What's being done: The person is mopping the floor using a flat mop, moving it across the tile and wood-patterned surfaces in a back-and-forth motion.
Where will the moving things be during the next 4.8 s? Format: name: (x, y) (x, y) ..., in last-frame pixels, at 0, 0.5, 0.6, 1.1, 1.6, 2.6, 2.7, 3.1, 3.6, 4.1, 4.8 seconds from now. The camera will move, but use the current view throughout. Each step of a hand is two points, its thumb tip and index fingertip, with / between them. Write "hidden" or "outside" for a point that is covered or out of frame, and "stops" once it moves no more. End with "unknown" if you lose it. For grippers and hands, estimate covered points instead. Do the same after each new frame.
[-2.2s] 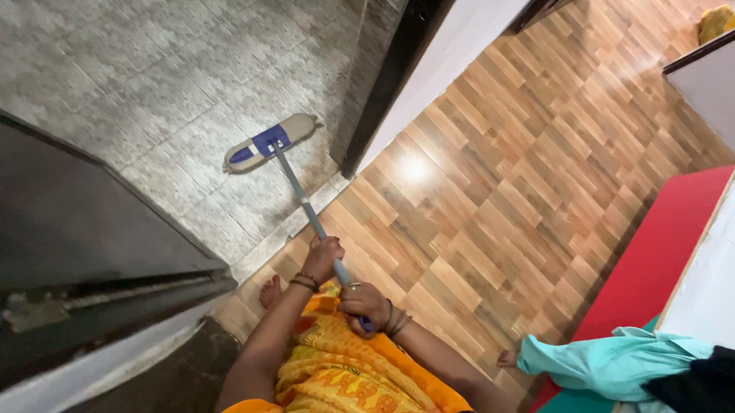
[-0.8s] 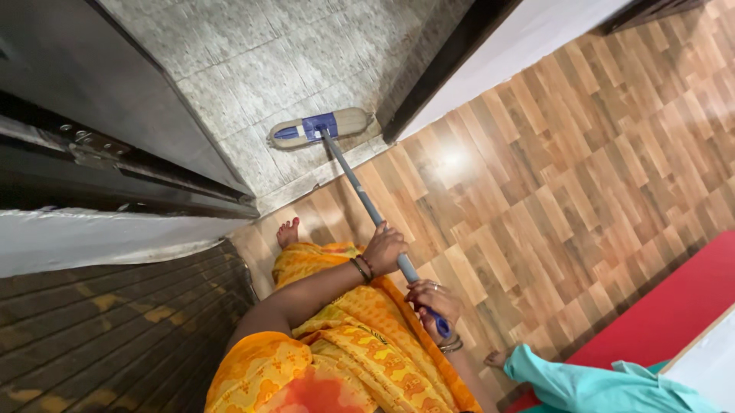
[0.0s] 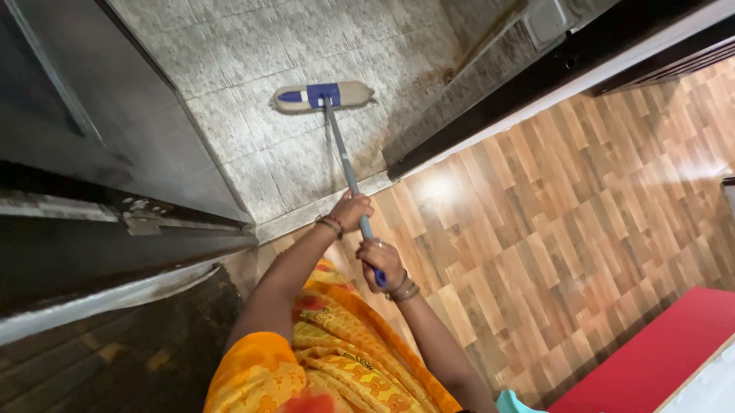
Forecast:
flat mop with grey handle and blue-beige head: (342, 151) (341, 167) (343, 184) (354, 237) (341, 194) (345, 210) (356, 231) (366, 250) (366, 226) (350, 166) (356, 207)
left hand: (364, 220)/(364, 220) (363, 235)/(363, 235) (369, 251)/(370, 250) (392, 306)/(395, 302) (371, 266)/(371, 265) (390, 275)/(389, 271) (402, 293)/(405, 291) (408, 322)/(412, 321) (403, 306)/(408, 302) (368, 232)/(369, 233) (388, 272)/(392, 272)
right hand: (367, 260)/(361, 255) (366, 286)/(357, 282) (377, 306)/(368, 302) (412, 371)/(406, 366) (380, 315)/(374, 312) (407, 330)/(394, 326) (430, 355)/(419, 351) (438, 395)/(430, 388) (430, 365)/(423, 358) (378, 281)/(366, 276) (409, 324)/(399, 321)

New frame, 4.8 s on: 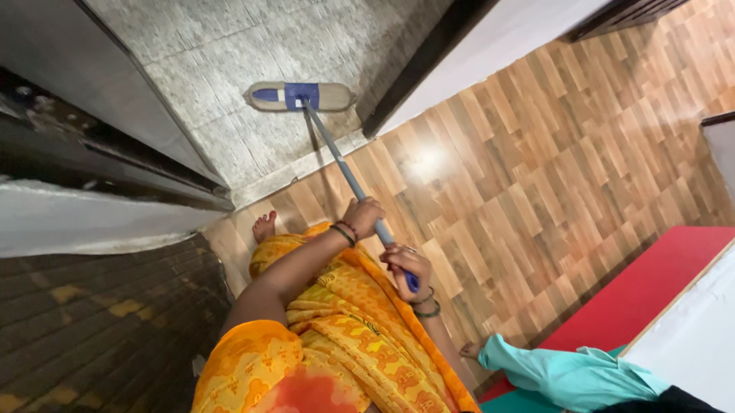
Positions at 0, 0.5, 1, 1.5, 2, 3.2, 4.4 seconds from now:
flat mop with grey handle and blue-beige head: (338, 155) (345, 172) (321, 111) (313, 106) (329, 180) (276, 102) (304, 151)
left hand: (374, 223)/(378, 223) (386, 246)/(390, 242) (342, 183)/(348, 185) (337, 179)/(338, 179) (385, 248)/(388, 244) (318, 172)/(324, 172) (368, 221)/(367, 220)
right hand: (396, 262)/(386, 260) (417, 284)/(405, 280) (347, 222)/(338, 221) (327, 218)/(326, 216) (421, 283)/(410, 280) (325, 208)/(322, 204) (388, 260)/(376, 258)

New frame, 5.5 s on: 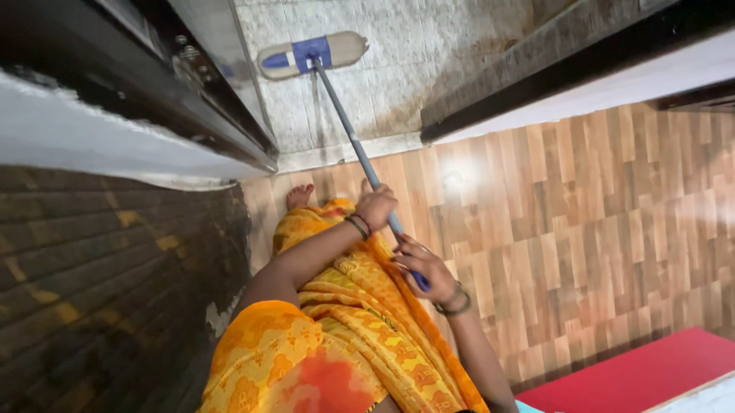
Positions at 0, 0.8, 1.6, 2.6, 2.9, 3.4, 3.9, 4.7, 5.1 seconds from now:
flat mop with grey handle and blue-beige head: (350, 131) (353, 142) (337, 77) (386, 201) (379, 159) (370, 47) (382, 113) (382, 143) (380, 64)
left hand: (388, 212)/(390, 212) (389, 224)/(393, 225) (373, 158)/(375, 160) (421, 302)/(427, 303) (407, 250)/(414, 250) (375, 133)/(379, 125) (402, 215)/(401, 207) (395, 242)/(390, 234) (375, 144)/(369, 122)
right hand: (404, 267)/(395, 258) (411, 274)/(400, 266) (382, 198)/(383, 195) (456, 365)/(454, 364) (430, 301)/(428, 297) (372, 162)/(373, 157) (392, 241)/(394, 235) (386, 275)/(383, 269) (377, 165)/(375, 160)

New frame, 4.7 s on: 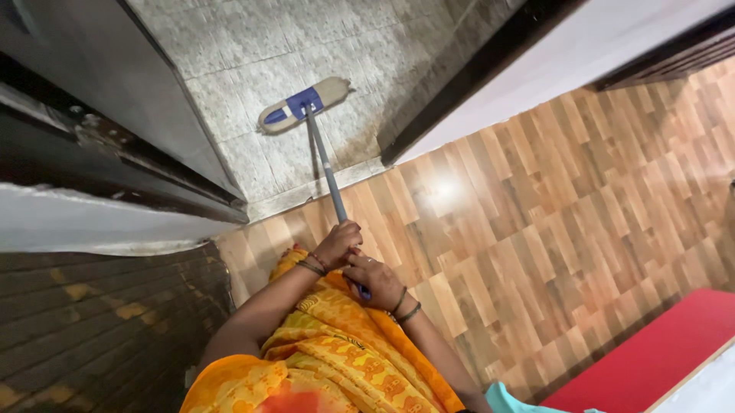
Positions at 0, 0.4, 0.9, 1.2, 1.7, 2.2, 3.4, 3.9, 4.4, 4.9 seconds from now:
flat mop with grey handle and blue-beige head: (325, 161) (310, 90) (286, 77) (293, 86) (333, 54) (325, 96) (381, 59) (337, 105) (320, 121) (386, 68)
left hand: (361, 252)/(355, 245) (327, 164)/(316, 145) (294, 180)/(286, 175) (302, 195)/(281, 175) (340, 156)/(332, 141) (295, 217)/(290, 191) (351, 155)/(348, 132) (284, 217)/(279, 186) (266, 228)/(261, 208) (353, 161)/(348, 146)
right hand: (351, 283)/(347, 278) (324, 181)/(321, 177) (284, 177)/(277, 168) (285, 179)/(285, 174) (324, 139)/(323, 134) (296, 199)/(291, 191) (352, 144)/(344, 120) (302, 198)/(287, 180) (298, 205)/(279, 196) (354, 165)/(351, 132)

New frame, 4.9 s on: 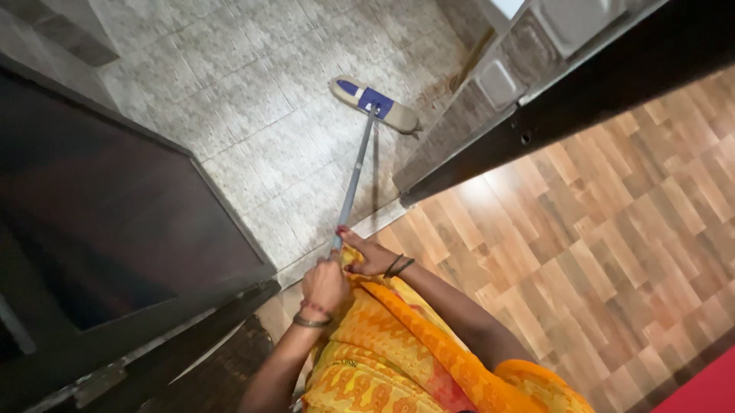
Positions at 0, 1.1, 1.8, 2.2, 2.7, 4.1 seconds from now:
flat mop with grey handle and blue-beige head: (359, 162) (293, 292) (326, 204) (329, 200) (298, 309) (340, 160)
left hand: (342, 272)/(335, 255) outside (305, 330)/(300, 312) (315, 316)/(307, 295) outside (333, 248)/(332, 235)
right hand: (348, 268)/(338, 233) (286, 393)/(273, 392) (325, 302)/(301, 293) (335, 298)/(315, 275) outside (345, 266)/(330, 228)

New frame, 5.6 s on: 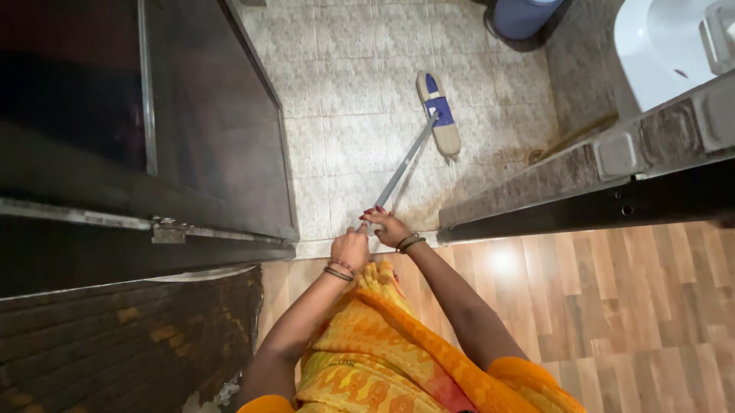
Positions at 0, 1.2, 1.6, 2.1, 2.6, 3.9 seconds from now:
flat mop with grey handle and blue-beige head: (407, 159) (353, 230) (405, 175) (379, 206) (349, 248) (393, 194)
left hand: (365, 240)/(362, 227) (296, 342)/(297, 332) (367, 267)/(368, 256) (323, 305)/(325, 290) (282, 366)/(282, 351) (341, 284)/(344, 265)
right hand: (374, 232)/(359, 215) (311, 326)/(294, 314) (371, 255)/(363, 237) (337, 288)/(327, 275) (301, 347)/(295, 339) (356, 267)/(347, 250)

